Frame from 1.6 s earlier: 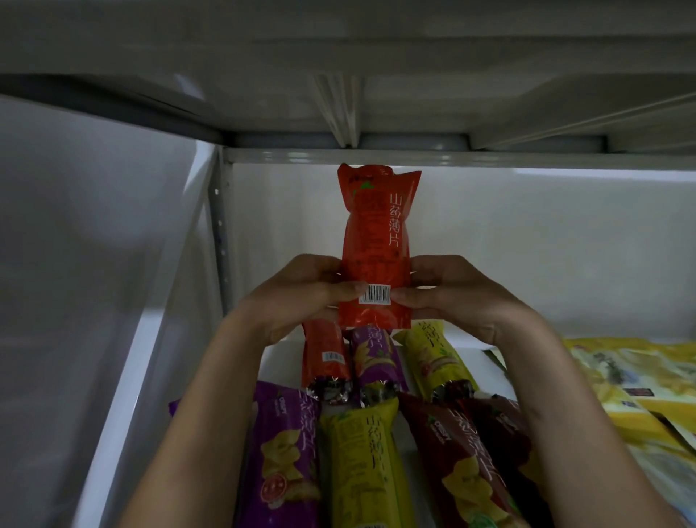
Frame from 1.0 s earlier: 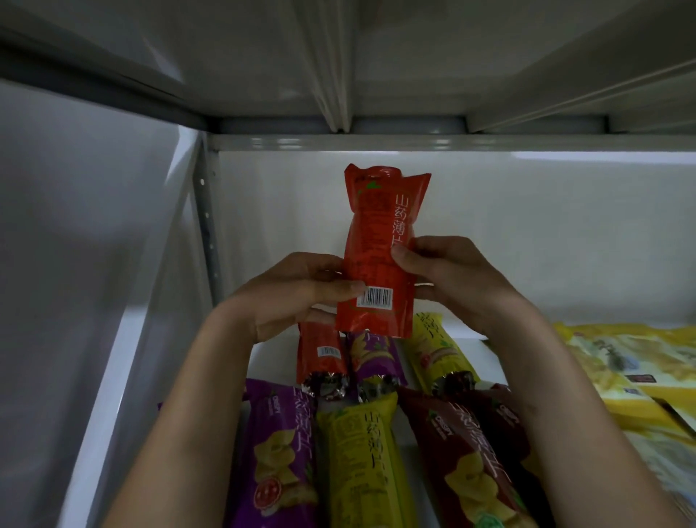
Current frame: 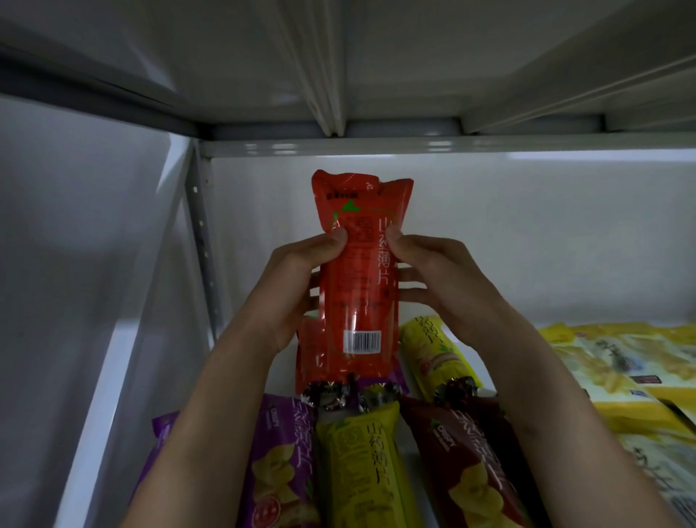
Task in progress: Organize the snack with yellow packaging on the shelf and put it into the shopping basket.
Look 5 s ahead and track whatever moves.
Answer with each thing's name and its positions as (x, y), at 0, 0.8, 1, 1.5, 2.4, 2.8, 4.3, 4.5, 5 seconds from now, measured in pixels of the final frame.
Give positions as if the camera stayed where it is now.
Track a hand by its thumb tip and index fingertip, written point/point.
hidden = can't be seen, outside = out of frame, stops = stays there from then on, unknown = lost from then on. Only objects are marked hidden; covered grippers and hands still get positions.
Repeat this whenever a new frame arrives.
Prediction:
red yam chip packet: (361, 272) (367, 300) (356, 300) (366, 311) (380, 308) (368, 294) (382, 279) (383, 272) (382, 262)
left hand: (345, 233)/(359, 242) (342, 224)/(362, 238) (338, 231)/(352, 231) (354, 239)/(363, 240) (368, 253)/(376, 244) (359, 255)/(365, 252) (382, 289)/(382, 275) (379, 282)/(376, 265) (376, 289)/(376, 277)
right hand: (389, 229)/(370, 251) (385, 242)/(375, 243) (376, 240)/(365, 241) (383, 239)/(375, 239) (398, 244)/(388, 241) (387, 257)/(375, 250) (392, 256)/(383, 249) (393, 261)/(384, 257) (395, 276)/(382, 265)

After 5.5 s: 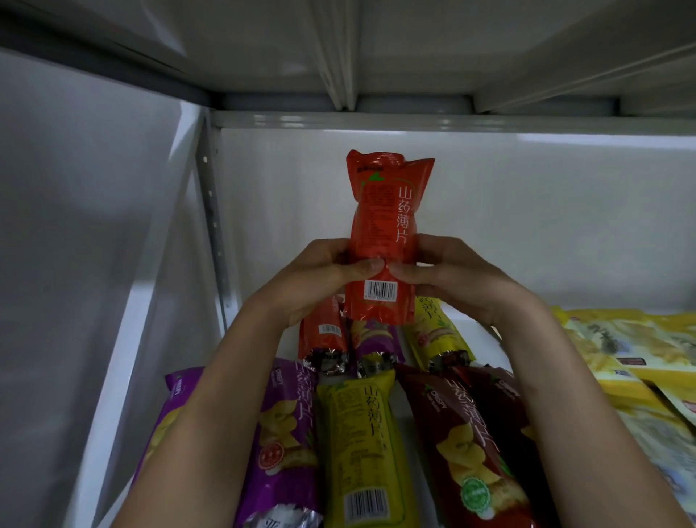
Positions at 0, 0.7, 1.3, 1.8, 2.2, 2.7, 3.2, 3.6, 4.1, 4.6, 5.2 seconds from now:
red yam chip packet: (384, 236) (387, 248) (382, 277) (377, 297) (372, 293) (379, 279) (382, 246) (385, 231) (313, 251) (274, 310) (266, 317)
left hand: (383, 263)/(381, 250) (382, 266)/(387, 257) (368, 243)/(377, 242) (371, 232)/(380, 240) (352, 211)/(363, 225) (367, 221)/(379, 236) (380, 257)/(381, 258) (385, 266)/(380, 262) (320, 285)/(306, 275) (278, 324)/(260, 331) (356, 285)/(348, 257)
right hand: (391, 266)/(382, 247) (403, 235)/(388, 237) (404, 231)/(389, 237) (405, 228)/(393, 227) (394, 245)/(384, 240) (401, 238)/(393, 241) (397, 244)/(391, 240) (396, 242)/(387, 243) (357, 257)/(366, 254) (360, 294)/(368, 285) (384, 305)/(400, 276)

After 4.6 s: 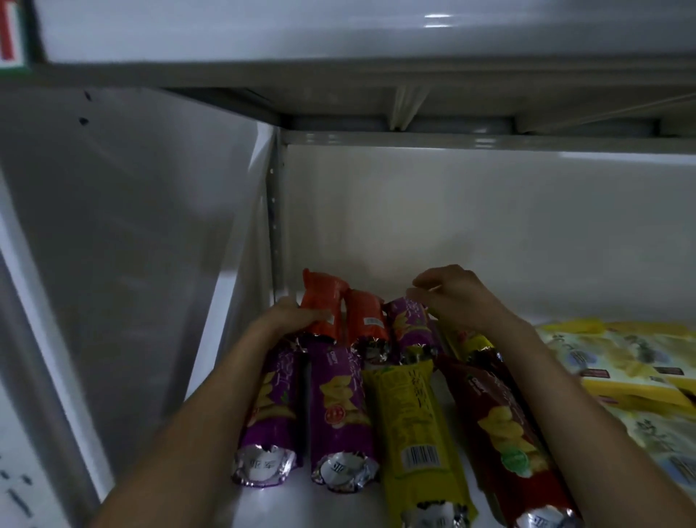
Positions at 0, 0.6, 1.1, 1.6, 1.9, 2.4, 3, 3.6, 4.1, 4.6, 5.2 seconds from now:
yellow cheese crisp bag: (656, 441) (656, 441) (656, 441) (656, 441) (656, 441) (656, 441) (656, 441) (673, 467) (690, 411) outside outside
left hand: (333, 314)/(315, 320) (408, 281)/(398, 258) (535, 315)/(517, 293) outside outside (665, 401)/(601, 355) (636, 401)/(594, 386) (626, 389)/(633, 402) (647, 345)/(663, 355) outside (674, 250)/(666, 245)
right hand: (407, 291)/(413, 284) (430, 301)/(443, 277) (576, 333)/(591, 313) outside outside outside outside outside outside outside outside

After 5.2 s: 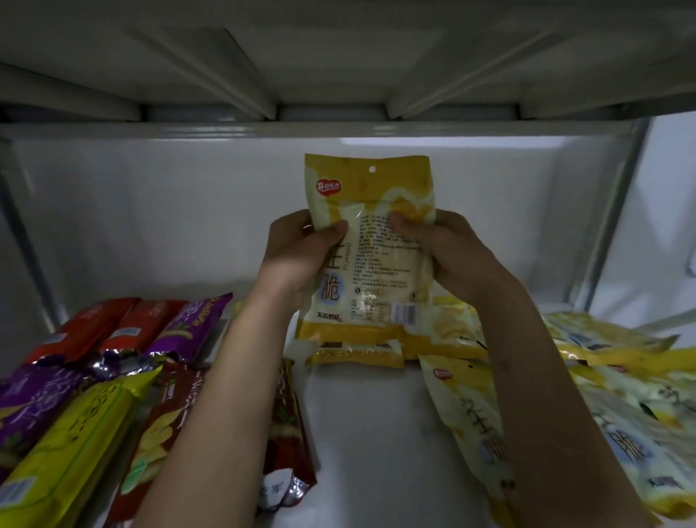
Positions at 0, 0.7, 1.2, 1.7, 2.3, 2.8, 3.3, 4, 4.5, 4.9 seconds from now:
yellow cheese crisp bag: (367, 250) (363, 229) (361, 238) (367, 241) (364, 234) (361, 229) (364, 228) (357, 221) (354, 226) (357, 229)
left hand: (345, 228)/(345, 224) (339, 225)/(342, 221) (353, 231)/(351, 229) (364, 236)/(363, 234) (356, 257)/(351, 245) (357, 255)/(352, 238) (362, 249)/(356, 246) (357, 236)/(352, 234) (357, 233)/(355, 231) (352, 242)/(352, 232)
right hand: (391, 220)/(383, 221) (387, 224)/(380, 215) (380, 242)/(372, 236) (387, 239)/(378, 234) (378, 247)/(370, 234) (372, 247)/(368, 234) (383, 245)/(373, 237) (380, 229)/(371, 230) (380, 233)/(371, 230) (381, 227)/(372, 227)

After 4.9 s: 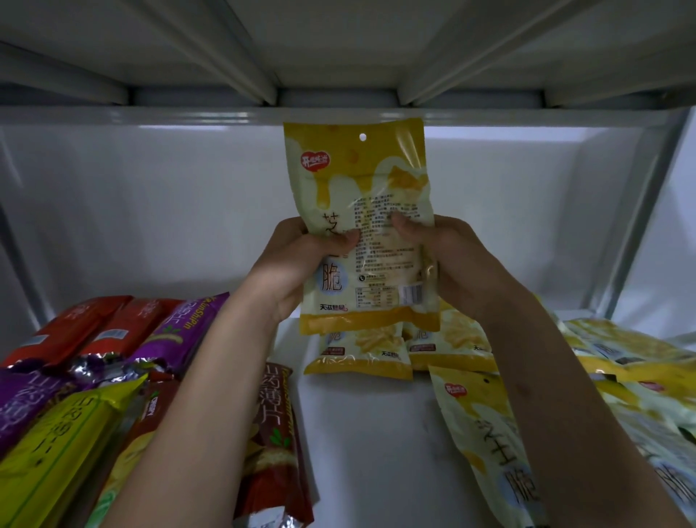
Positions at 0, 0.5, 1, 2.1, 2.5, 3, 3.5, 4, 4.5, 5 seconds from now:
yellow cheese crisp bag: (364, 226) (367, 235) (369, 244) (367, 278) (376, 249) (383, 233) (376, 216) stops
left hand: (358, 241)/(357, 230) (361, 229)/(359, 227) (349, 218)/(355, 219) (330, 194)/(345, 208) (362, 236)/(363, 237) (376, 249)/(372, 250) (362, 233)/(364, 235) (374, 242)/(367, 228) (362, 247)/(365, 236) (364, 258)/(367, 242)
right hand: (392, 225)/(381, 224) (393, 216)/(380, 216) (401, 209)/(389, 207) (385, 235)/(376, 236) (406, 209)/(393, 218) (402, 221)/(394, 225) (397, 229)/(388, 227) (395, 237)/(388, 230) (397, 231)/(386, 229) (391, 244)/(384, 230)

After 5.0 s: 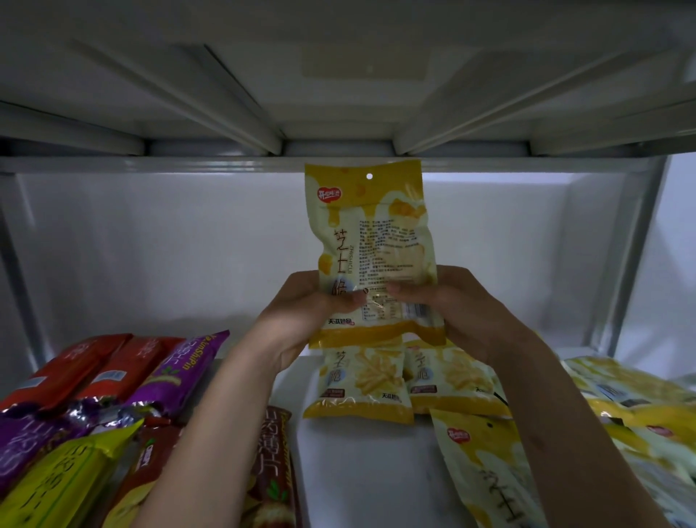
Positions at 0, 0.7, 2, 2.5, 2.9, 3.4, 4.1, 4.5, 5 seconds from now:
yellow cheese crisp bag: (373, 256) (371, 256) (372, 257) (375, 259) (376, 261) (371, 253) (364, 266) (364, 269) (372, 270)
left hand: (363, 301)/(366, 285) (368, 303)/(366, 280) (370, 297)/(364, 270) (367, 282)/(365, 277) (365, 277)/(360, 271) (392, 276)/(379, 276) (351, 286)/(355, 283) (350, 293)/(350, 288) (350, 299)/(352, 293)
right hand: (389, 288)/(383, 273) (387, 296)/(383, 281) (386, 295)/(377, 276) (389, 290)/(381, 269) (394, 270)/(386, 261) (419, 245)/(380, 271) (389, 287)/(389, 276) (387, 289)/(379, 290) (389, 290)/(381, 283)

